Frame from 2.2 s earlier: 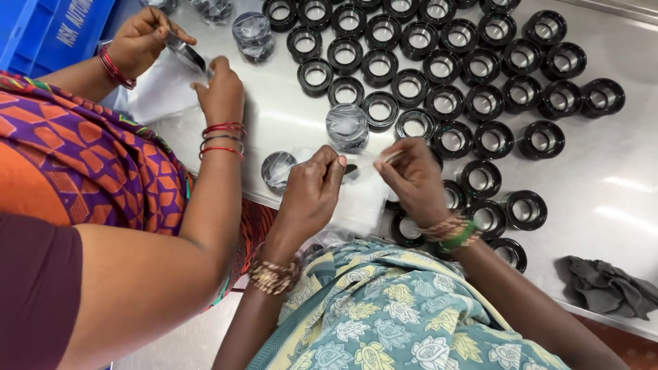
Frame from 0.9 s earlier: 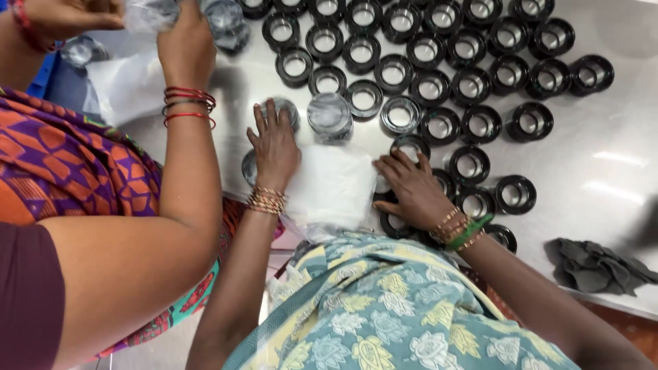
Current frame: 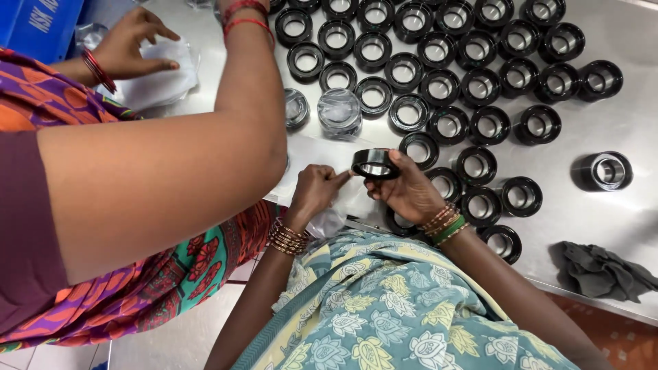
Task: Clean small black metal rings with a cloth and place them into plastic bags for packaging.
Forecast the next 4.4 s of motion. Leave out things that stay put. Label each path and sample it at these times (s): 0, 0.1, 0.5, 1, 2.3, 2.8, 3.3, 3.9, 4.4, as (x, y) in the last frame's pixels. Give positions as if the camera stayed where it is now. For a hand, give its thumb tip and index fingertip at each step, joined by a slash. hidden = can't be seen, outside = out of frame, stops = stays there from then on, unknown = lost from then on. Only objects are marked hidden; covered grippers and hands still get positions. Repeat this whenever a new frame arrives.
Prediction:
black metal ring: (375, 163) (371, 164) (354, 171) (363, 160) (292, 105) stops
black metal ring: hidden hidden hidden hidden hidden hidden (384, 194) (393, 177) (359, 170)
clear plastic bag: hidden hidden (344, 179) (369, 169) (292, 105) stops
left hand: (350, 174)/(335, 194) (345, 170)/(335, 191) (335, 159)/(332, 173) (348, 149)/(349, 165) (319, 155)/(307, 121) (370, 206)/(343, 159) (348, 180)/(348, 180) (359, 175)/(351, 181) (339, 161)/(343, 177)
right hand: (397, 156)/(374, 156) (389, 155)/(372, 158) (349, 164)/(361, 162) (357, 192)/(356, 142) (366, 226)/(377, 195) (368, 223)/(358, 160) (373, 221)/(374, 157) (383, 207)/(399, 146) (373, 162)/(365, 160)

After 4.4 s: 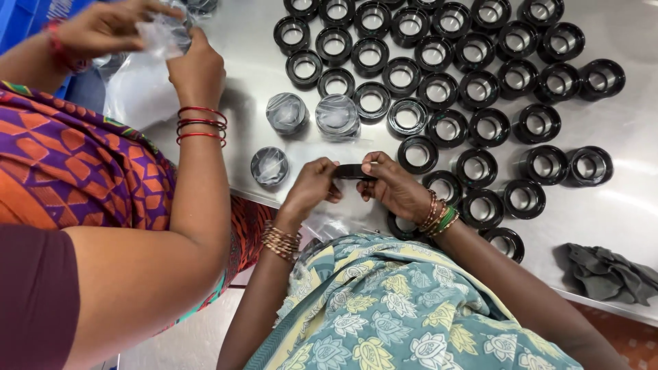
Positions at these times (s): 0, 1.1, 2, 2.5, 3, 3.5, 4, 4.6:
black metal ring: (355, 172) (358, 185) (284, 114) stops
black metal ring: hidden hidden hidden (336, 163) (351, 163) (426, 153) (371, 163) (337, 163)
stack of clear plastic bags: (331, 175) (331, 175) (334, 176) (308, 150) (323, 160) (337, 181) stops
clear plastic bag: (344, 187) (357, 178) (284, 114) stops
left hand: (336, 164)/(341, 179) (340, 149)/(355, 150) (349, 193)/(320, 156) (304, 171)/(299, 153) (333, 174)/(328, 164) (359, 199)/(347, 171) (353, 175)/(349, 188) (333, 154)/(327, 160)
right hand: (369, 163)/(361, 162) (352, 185)/(341, 170) (361, 178)/(374, 152) (364, 174)/(367, 152) (337, 185)/(358, 141) (454, 147)/(430, 148) (388, 160)/(369, 159) (380, 167)/(389, 135)

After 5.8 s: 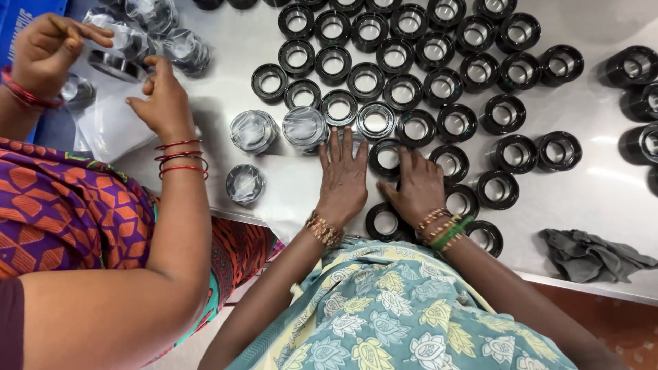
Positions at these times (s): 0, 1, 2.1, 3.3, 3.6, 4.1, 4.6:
black metal ring: (388, 157) (383, 148) (291, 159) (350, 180) (350, 179) (367, 181) (357, 136)
clear plastic bag: hidden hidden (283, 181) (336, 201) (354, 175) (363, 168) (356, 136)
left hand: (357, 166)/(360, 138) (339, 198)/(325, 207) (266, 161)/(268, 181) (319, 183)/(320, 196) (323, 174)/(326, 193) (347, 158)/(362, 150) (365, 155)/(367, 131)
right hand: (376, 187)/(401, 151) (369, 162)/(381, 137) (308, 183)/(300, 150) (327, 185)/(340, 165) (365, 180)/(372, 129) (371, 159)/(357, 144) (411, 156)/(419, 122)

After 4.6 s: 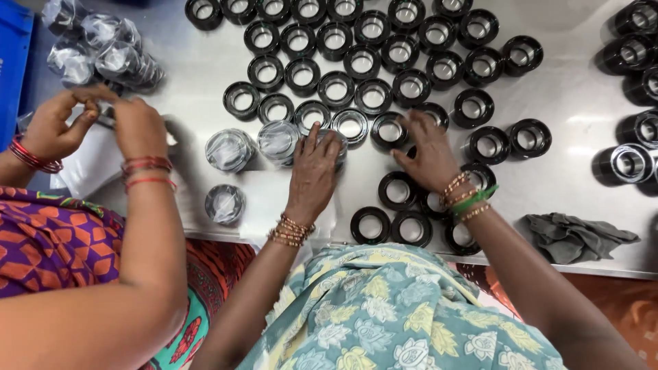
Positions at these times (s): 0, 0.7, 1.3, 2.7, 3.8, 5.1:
black metal ring: (390, 131) (387, 139) (387, 137) (360, 190) (346, 185) (309, 227)
left hand: (340, 164)/(339, 141) (296, 255)/(294, 211) (281, 260)/(281, 241) (344, 212)/(338, 219) (309, 200)/(308, 203) (290, 205)/(291, 218)
right hand: (387, 160)/(391, 125) (377, 160)/(392, 117) (379, 156)/(395, 113) (373, 176)/(356, 174) (350, 174)/(353, 179) (326, 244)/(311, 187)

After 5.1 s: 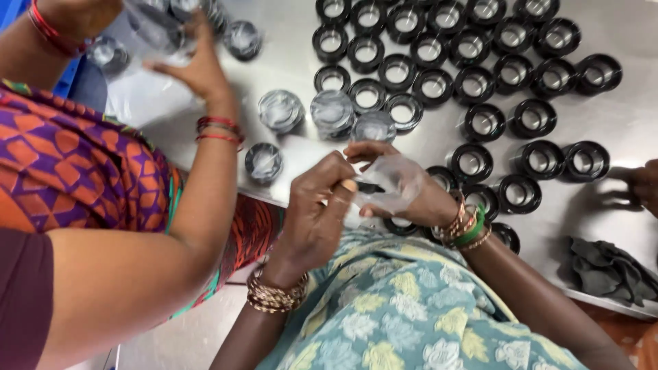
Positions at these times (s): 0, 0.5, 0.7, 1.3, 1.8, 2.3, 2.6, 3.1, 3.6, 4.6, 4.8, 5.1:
black metal ring: (368, 189) (391, 193) (381, 184) (377, 121) (372, 125) stops
black metal ring: (402, 111) (402, 111) (402, 111) (402, 111) (410, 138) (408, 146) (385, 165) (400, 160) (404, 160) (356, 165) (349, 169) (340, 168)
clear plastic bag: (387, 185) (395, 167) (380, 184) (376, 121) (371, 125) stops
clear plastic bag: hidden hidden hidden hidden hidden hidden hidden hidden hidden (347, 186) (343, 186) (363, 163)
left hand: (343, 168)/(340, 182) (372, 172)/(378, 154) (361, 156)/(370, 154) (370, 154)/(383, 123) (340, 203)/(343, 184) (357, 190)/(344, 198) (363, 187)/(354, 193) (364, 185)/(359, 187) (353, 184)/(353, 183) (332, 166)/(338, 178) (329, 162)/(328, 176) (337, 159)/(333, 174)
right hand: (361, 217)/(356, 159) (372, 165)/(371, 141) (364, 193)/(358, 156) (408, 147)/(415, 105) (399, 161)/(409, 117) (424, 141)/(401, 137) (404, 158)/(381, 152) (419, 155)/(400, 150) (419, 157)/(403, 150) (361, 157)/(364, 158) (340, 166)/(353, 161) (384, 167)/(390, 139)

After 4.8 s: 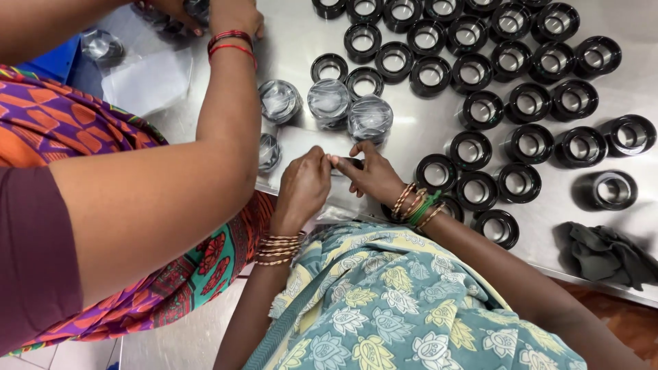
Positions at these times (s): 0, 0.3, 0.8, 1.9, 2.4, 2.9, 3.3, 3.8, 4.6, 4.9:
black metal ring: (347, 163) (336, 161) (366, 180) (219, 113) stops
black metal ring: (363, 84) (363, 84) (363, 84) (361, 91) (360, 86) (426, 126) (391, 174) (360, 171) (345, 170) (333, 191)
clear plastic bag: (341, 180) (359, 156) (374, 152) (219, 113) stops
clear plastic bag: hidden hidden hidden hidden hidden hidden hidden (352, 191) (361, 165) (332, 145)
left hand: (328, 156)/(327, 171) (334, 152)/(330, 168) (358, 162)/(365, 152) (330, 186)/(315, 162) (344, 197)/(347, 197) (352, 192)/(350, 194) (361, 179)/(347, 190) (342, 173)/(349, 181) (323, 163)/(334, 172) (315, 171)/(318, 151)
right hand: (339, 161)/(353, 155) (382, 161)/(389, 133) (369, 150)/(362, 144) (378, 113)/(353, 72) (373, 108)/(348, 62) (462, 134)/(419, 114) (415, 176)/(387, 159) (369, 165)/(369, 163) (342, 191)/(342, 144) (333, 136)/(322, 144)

